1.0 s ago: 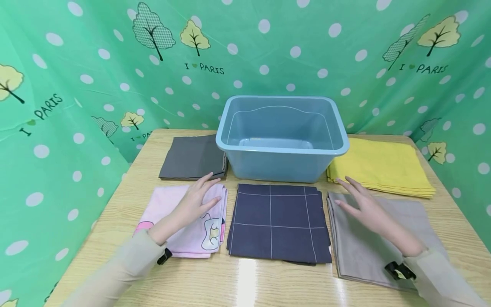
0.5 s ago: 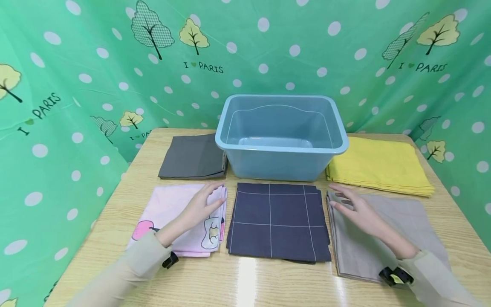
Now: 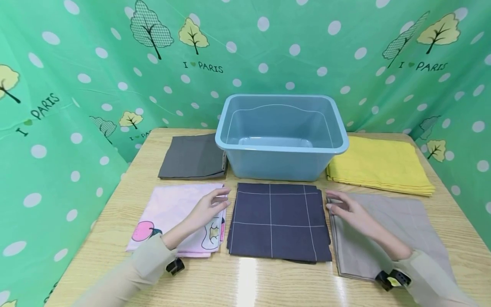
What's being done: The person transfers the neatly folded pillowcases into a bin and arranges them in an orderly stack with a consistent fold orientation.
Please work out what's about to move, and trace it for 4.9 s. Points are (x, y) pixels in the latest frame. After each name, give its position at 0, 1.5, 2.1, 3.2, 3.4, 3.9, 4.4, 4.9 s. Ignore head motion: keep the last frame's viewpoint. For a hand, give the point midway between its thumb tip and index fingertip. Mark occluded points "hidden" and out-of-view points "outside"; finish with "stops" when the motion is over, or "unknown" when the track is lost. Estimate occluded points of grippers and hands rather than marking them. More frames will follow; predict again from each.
dark navy checked pillowcase: (279, 222) (280, 222) (281, 223) (281, 218) (281, 216) (280, 213) (281, 206) (282, 196)
left hand: (226, 197) (234, 206) (238, 207) (235, 203) (234, 201) (230, 197) (228, 192) (226, 181)
right hand: (326, 199) (318, 203) (315, 205) (317, 200) (319, 199) (320, 195) (325, 190) (331, 179)

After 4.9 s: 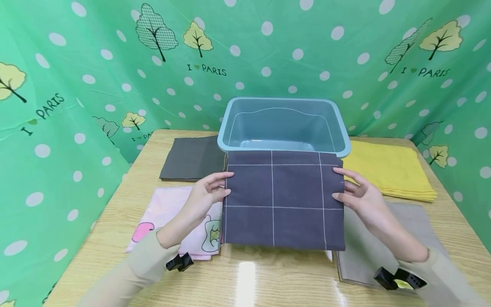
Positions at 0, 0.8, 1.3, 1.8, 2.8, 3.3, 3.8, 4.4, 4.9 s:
dark navy checked pillowcase: (284, 199) (287, 177) (289, 164) (293, 152) (293, 131) (294, 125) stops
left hand: (228, 183) (231, 158) (233, 144) (235, 132) (238, 113) (239, 108) (239, 105) (240, 107) (241, 110)
right hand: (333, 182) (335, 157) (333, 143) (333, 130) (330, 110) (327, 106) (325, 103) (323, 106) (323, 109)

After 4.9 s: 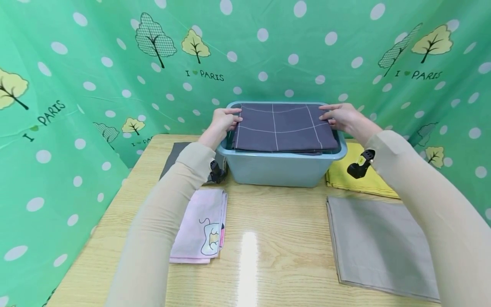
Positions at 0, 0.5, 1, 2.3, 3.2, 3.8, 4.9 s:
dark navy checked pillowcase: (284, 127) (275, 143) stops
left hand: (238, 113) (236, 111) (245, 112) (277, 140) (306, 169) (321, 191) (330, 211)
right hand: (319, 112) (319, 113) (321, 117) (347, 149) (386, 175) (398, 191) (418, 211)

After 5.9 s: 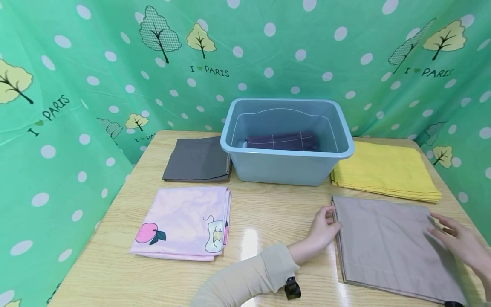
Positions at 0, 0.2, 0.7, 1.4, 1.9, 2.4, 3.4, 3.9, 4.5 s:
light taupe-gray pillowcase: (394, 245) (394, 245) (394, 245) (393, 245) (394, 245) (394, 241) (382, 232) (373, 231) (361, 229)
left hand: (338, 217) (340, 219) (342, 224) (343, 228) (344, 230) (342, 226) (329, 214) (320, 212) (308, 211)
right hand: (433, 218) (433, 221) (431, 222) (426, 222) (426, 222) (428, 215) (414, 209) (406, 208) (394, 206)

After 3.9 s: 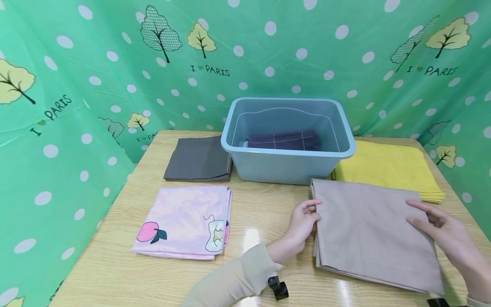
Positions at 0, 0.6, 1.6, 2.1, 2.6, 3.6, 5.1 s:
light taupe-gray pillowcase: (374, 231) (362, 229) (338, 224) (327, 222) (316, 218) (309, 202) (300, 165)
left hand: (321, 212) (309, 210) (284, 206) (273, 204) (262, 202) (251, 188) (244, 148)
right hand: (407, 208) (396, 206) (374, 200) (364, 197) (360, 196) (356, 183) (342, 142)

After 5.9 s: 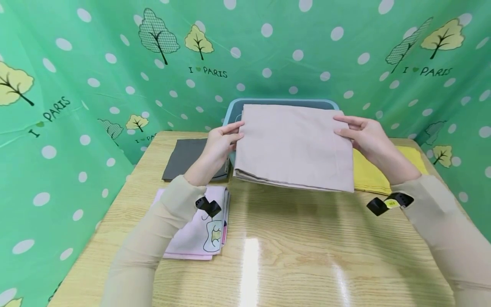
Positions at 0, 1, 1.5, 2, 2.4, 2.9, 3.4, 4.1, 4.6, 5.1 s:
light taupe-gray pillowcase: (295, 145) (290, 129) (291, 123) (289, 123) (288, 123) (286, 125) (284, 128) (277, 139) stops
left hand: (241, 126) (240, 112) (241, 107) (242, 108) (242, 109) (241, 113) (242, 116) (248, 115) (253, 120) (263, 129)
right hand: (332, 122) (323, 108) (322, 102) (320, 102) (319, 103) (319, 107) (319, 110) (317, 114) (319, 122) (332, 131)

